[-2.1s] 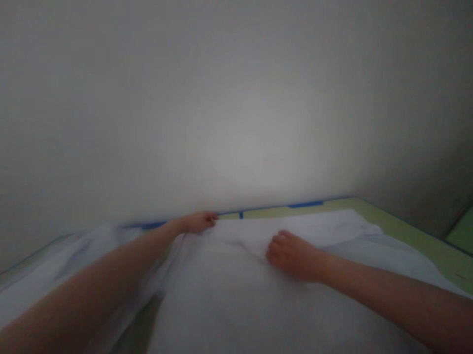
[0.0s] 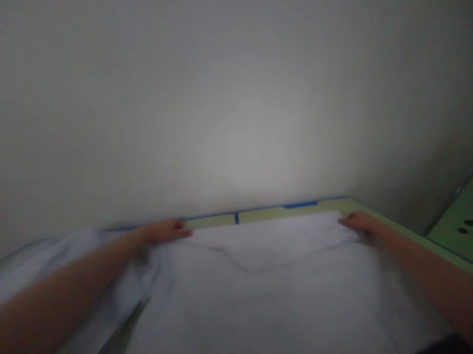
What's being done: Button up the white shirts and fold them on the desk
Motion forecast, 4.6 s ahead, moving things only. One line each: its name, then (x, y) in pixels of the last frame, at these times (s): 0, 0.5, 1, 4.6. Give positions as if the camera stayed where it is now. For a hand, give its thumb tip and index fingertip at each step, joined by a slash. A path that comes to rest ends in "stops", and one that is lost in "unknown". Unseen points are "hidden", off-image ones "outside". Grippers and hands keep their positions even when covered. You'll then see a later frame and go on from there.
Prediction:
white button-up shirt: (266, 285) (261, 279) (264, 279) (277, 251)
left hand: (189, 233)/(183, 236) (184, 221)/(182, 221) (198, 227)/(199, 213) (252, 191)/(242, 202)

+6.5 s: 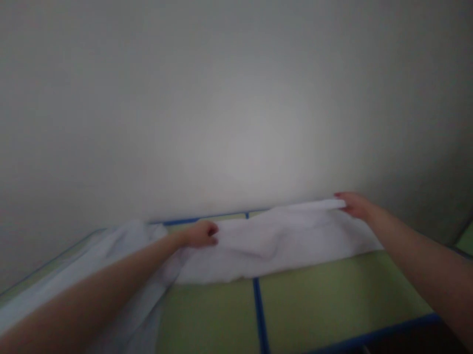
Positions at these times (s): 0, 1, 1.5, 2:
left hand: (215, 241)/(212, 240) (254, 256)/(259, 238) (227, 278)/(232, 253) (239, 254)/(230, 256)
right hand: (330, 189)/(328, 186) (356, 198)/(339, 185) (357, 205)/(342, 196) (366, 232)/(362, 228)

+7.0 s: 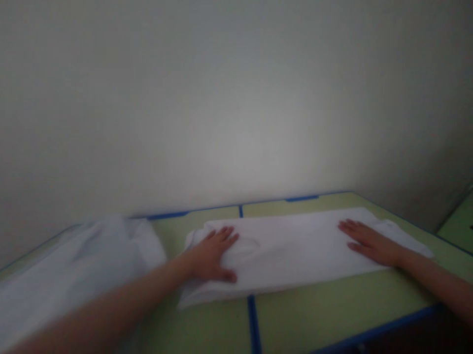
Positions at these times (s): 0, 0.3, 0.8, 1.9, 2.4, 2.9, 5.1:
white button-up shirt: (292, 251) (292, 252) (289, 255) (292, 253) (294, 259) (289, 268) (298, 273)
left hand: (231, 282)/(238, 236) (215, 292)/(234, 239) (204, 239)/(203, 227) (185, 278)/(185, 264) (184, 272)/(184, 273) (150, 281)/(173, 261) (275, 244)/(277, 228)
right hand: (351, 248)/(340, 228) (367, 239)/(361, 224) (331, 268)/(319, 242) (225, 330)/(233, 303) (171, 332)/(183, 288) outside/(183, 342) (363, 214)/(369, 224)

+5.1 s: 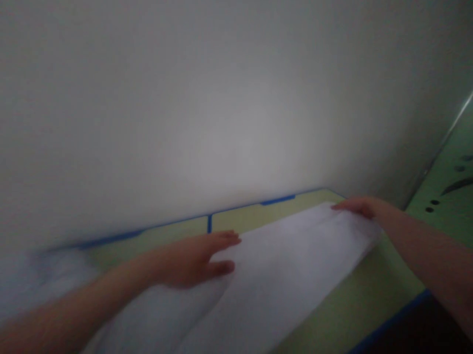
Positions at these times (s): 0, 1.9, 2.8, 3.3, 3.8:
white button-up shirt: (266, 285) (190, 339) (187, 329) outside outside
left hand: (230, 267)/(239, 241) (151, 281)/(158, 262) (112, 324)/(156, 271) outside unknown
right hand: (334, 209)/(339, 218) outside/(200, 298) (255, 311)/(224, 311) outside outside

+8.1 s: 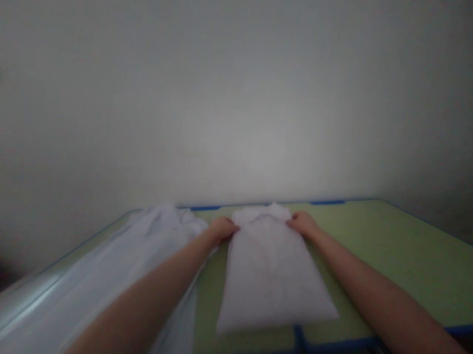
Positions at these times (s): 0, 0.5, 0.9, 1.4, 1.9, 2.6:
white button-up shirt: (271, 267) (269, 262) (268, 257) stops
left hand: (240, 229)/(235, 228) (238, 217)/(237, 220) unknown
right hand: (288, 224)/(292, 227) (288, 220)/(290, 222) (287, 214)/(285, 214) (287, 226)/(288, 227) (296, 239)/(298, 241) (303, 257)/(298, 254)

